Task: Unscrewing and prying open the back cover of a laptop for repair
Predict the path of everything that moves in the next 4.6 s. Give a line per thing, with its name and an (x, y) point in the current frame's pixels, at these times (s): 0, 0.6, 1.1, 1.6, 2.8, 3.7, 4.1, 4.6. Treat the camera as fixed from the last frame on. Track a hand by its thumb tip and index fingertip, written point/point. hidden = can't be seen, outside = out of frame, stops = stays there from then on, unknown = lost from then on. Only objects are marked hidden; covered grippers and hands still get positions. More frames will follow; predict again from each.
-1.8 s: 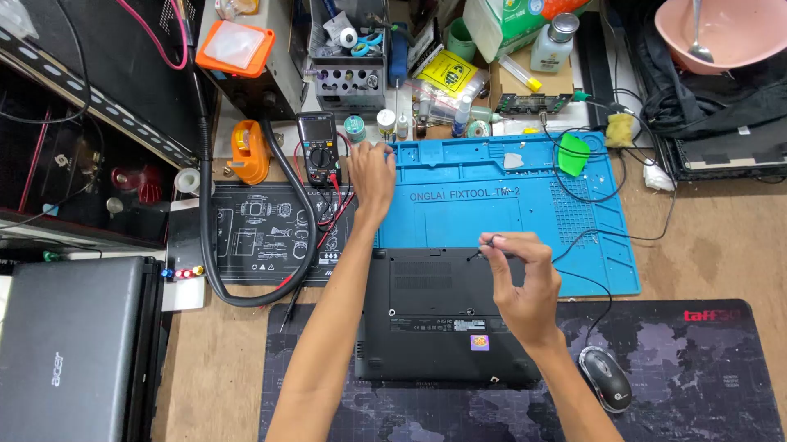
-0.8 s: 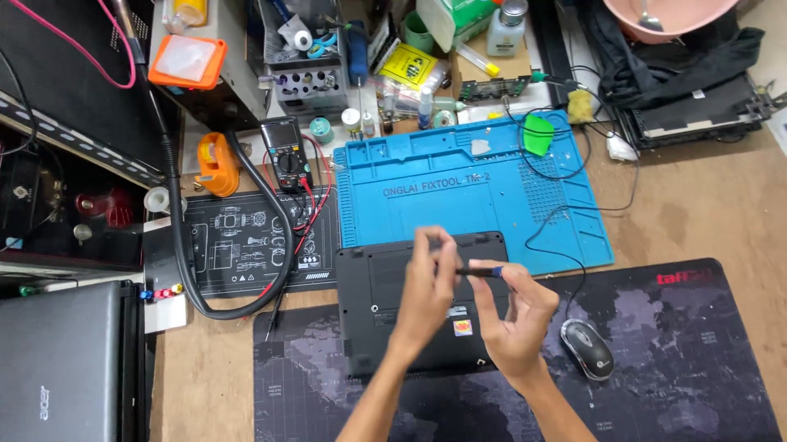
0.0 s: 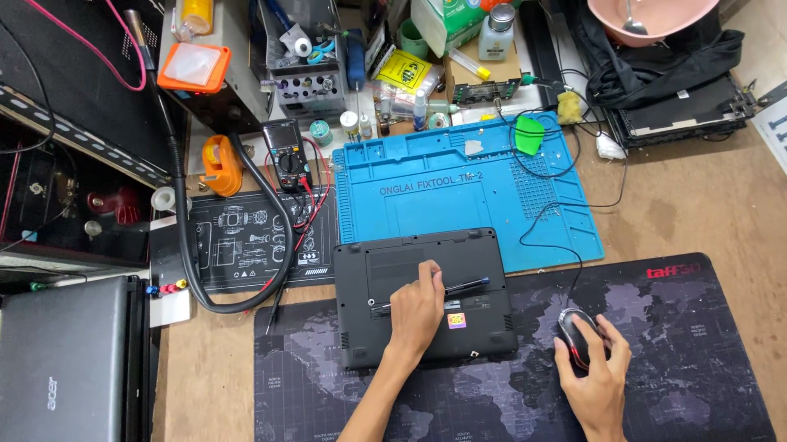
black wired computer mouse: (579, 338) (593, 339) (593, 336) (595, 338) (586, 338) stops
right hand: (559, 345)/(575, 321) (572, 346)/(582, 323) (572, 343)/(584, 322) (576, 345)/(584, 324) (565, 346)/(577, 325) stops

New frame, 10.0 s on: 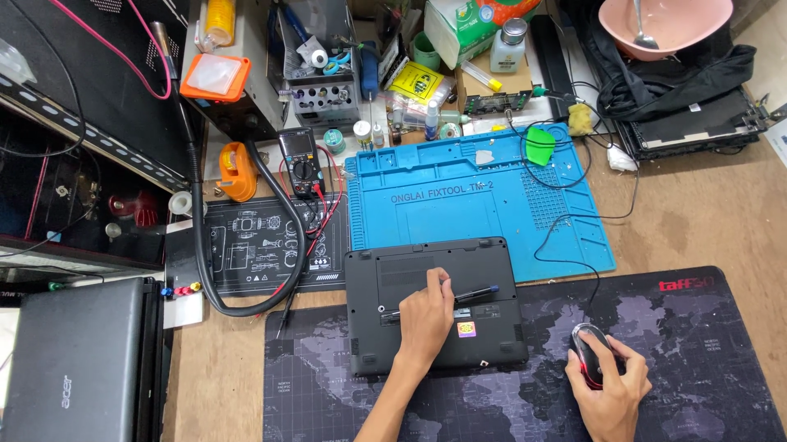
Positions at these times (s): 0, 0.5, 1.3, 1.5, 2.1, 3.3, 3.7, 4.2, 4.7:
black precision screwdriver with blue cap: (455, 300) (456, 299) (455, 299) (455, 299) (455, 299) (455, 301) (450, 332) (447, 339) (455, 340)
left hand: (446, 283)/(445, 282) (445, 283)/(445, 282) (446, 283)/(445, 283) (446, 283)/(445, 282) (446, 283)/(444, 282) (446, 287)/(446, 286) (436, 317)/(435, 316) (436, 319)/(432, 328) (441, 319)/(442, 320)
right hand: (571, 361)/(583, 338) (572, 361)/(583, 339) (571, 360)/(583, 338) (570, 360)/(586, 336) (578, 365)/(588, 341) (581, 362)/(593, 340) (574, 361)/(587, 338) (573, 360)/(591, 335) (477, 366)/(478, 340)

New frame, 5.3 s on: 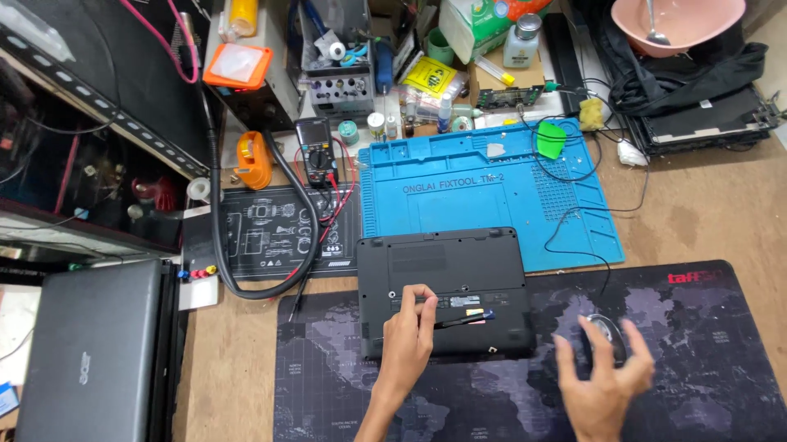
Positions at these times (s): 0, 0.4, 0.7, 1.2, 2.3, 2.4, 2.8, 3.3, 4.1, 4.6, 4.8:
black precision screwdriver with blue cap: (441, 324) (481, 327) (487, 329) (502, 309) (496, 286) (494, 285) (479, 274) (443, 247) (347, 290) (332, 288) (340, 286)
left hand: (431, 301)/(431, 306) (472, 304)/(472, 307) (479, 304)/(478, 307) (450, 283)/(455, 288) (414, 289)/(402, 291) (413, 290)/(401, 290) (405, 286)/(395, 287) (371, 278)/(350, 256) (345, 292)/(352, 277) stops
right hand: (561, 338)/(586, 323) (587, 361)/(598, 335) (564, 358)/(603, 330) (545, 312)/(538, 300) (532, 288)/(542, 278) (530, 287)/(541, 276) (514, 272)/(525, 261) (464, 243)/(497, 234) (349, 294)/(350, 283) (338, 294)/(331, 283) (346, 289)/(342, 279)

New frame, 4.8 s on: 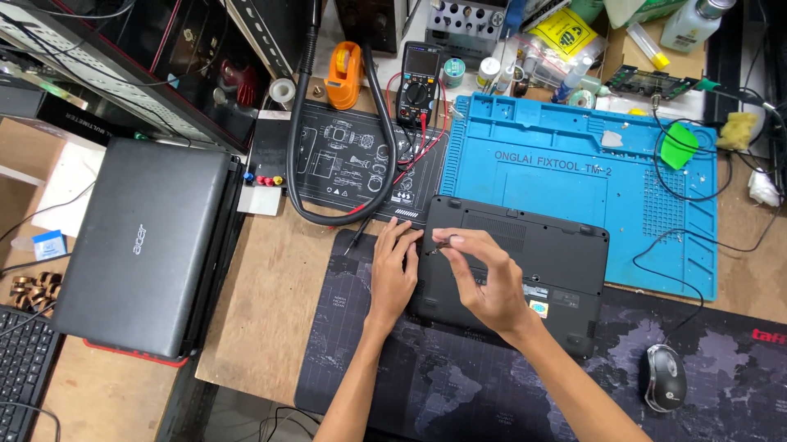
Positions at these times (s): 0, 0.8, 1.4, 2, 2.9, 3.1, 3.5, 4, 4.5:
black precision screwdriver with blue cap: (441, 244) (487, 246) (488, 255) (502, 249) (494, 200) (490, 199) (496, 194) (491, 196) (489, 200)
right hand: (444, 248)/(450, 238) (499, 250)/(517, 237) (490, 256)/(506, 246) (508, 251)/(525, 236) (489, 198)/(515, 187) (490, 195)/(503, 183) (490, 195)/(505, 185) (481, 198)/(498, 185) (480, 202)/(498, 197)

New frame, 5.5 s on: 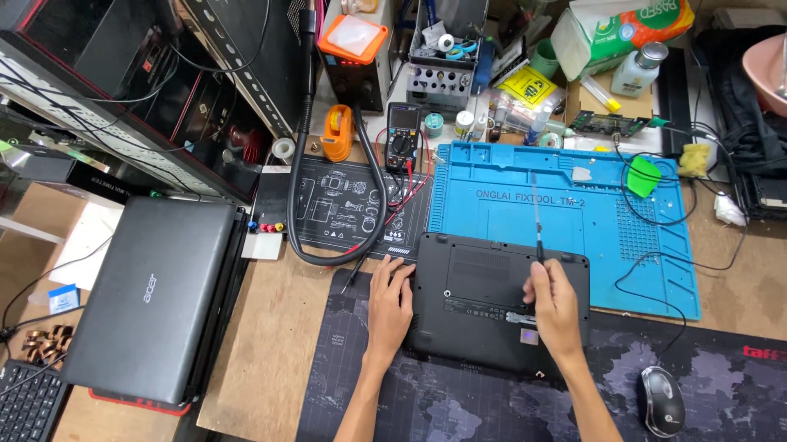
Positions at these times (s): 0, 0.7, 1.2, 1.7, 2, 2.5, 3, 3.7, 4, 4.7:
black precision screwdriver with blue cap: (540, 246) (578, 240) (569, 237) (563, 234) (548, 240) (542, 263) (549, 282) (576, 300) (676, 318) (675, 323)
left hand: (405, 282)/(414, 268) (471, 190)/(470, 182) (457, 148)/(461, 147) (456, 148)/(462, 149) (465, 156)/(466, 157) (452, 261)/(444, 259) (464, 268)/(457, 268) (494, 286)/(486, 281) (558, 317)/(539, 265) (547, 314)/(545, 277)
right hand: (538, 266)/(526, 287) (576, 259)/(562, 256) (570, 255)/(556, 253) (565, 254)/(554, 251) (559, 258)/(556, 247) (559, 280)/(566, 272) (579, 289)/(589, 279) (608, 304)/(616, 304) (700, 325)/(777, 327) (687, 333)/(732, 330)

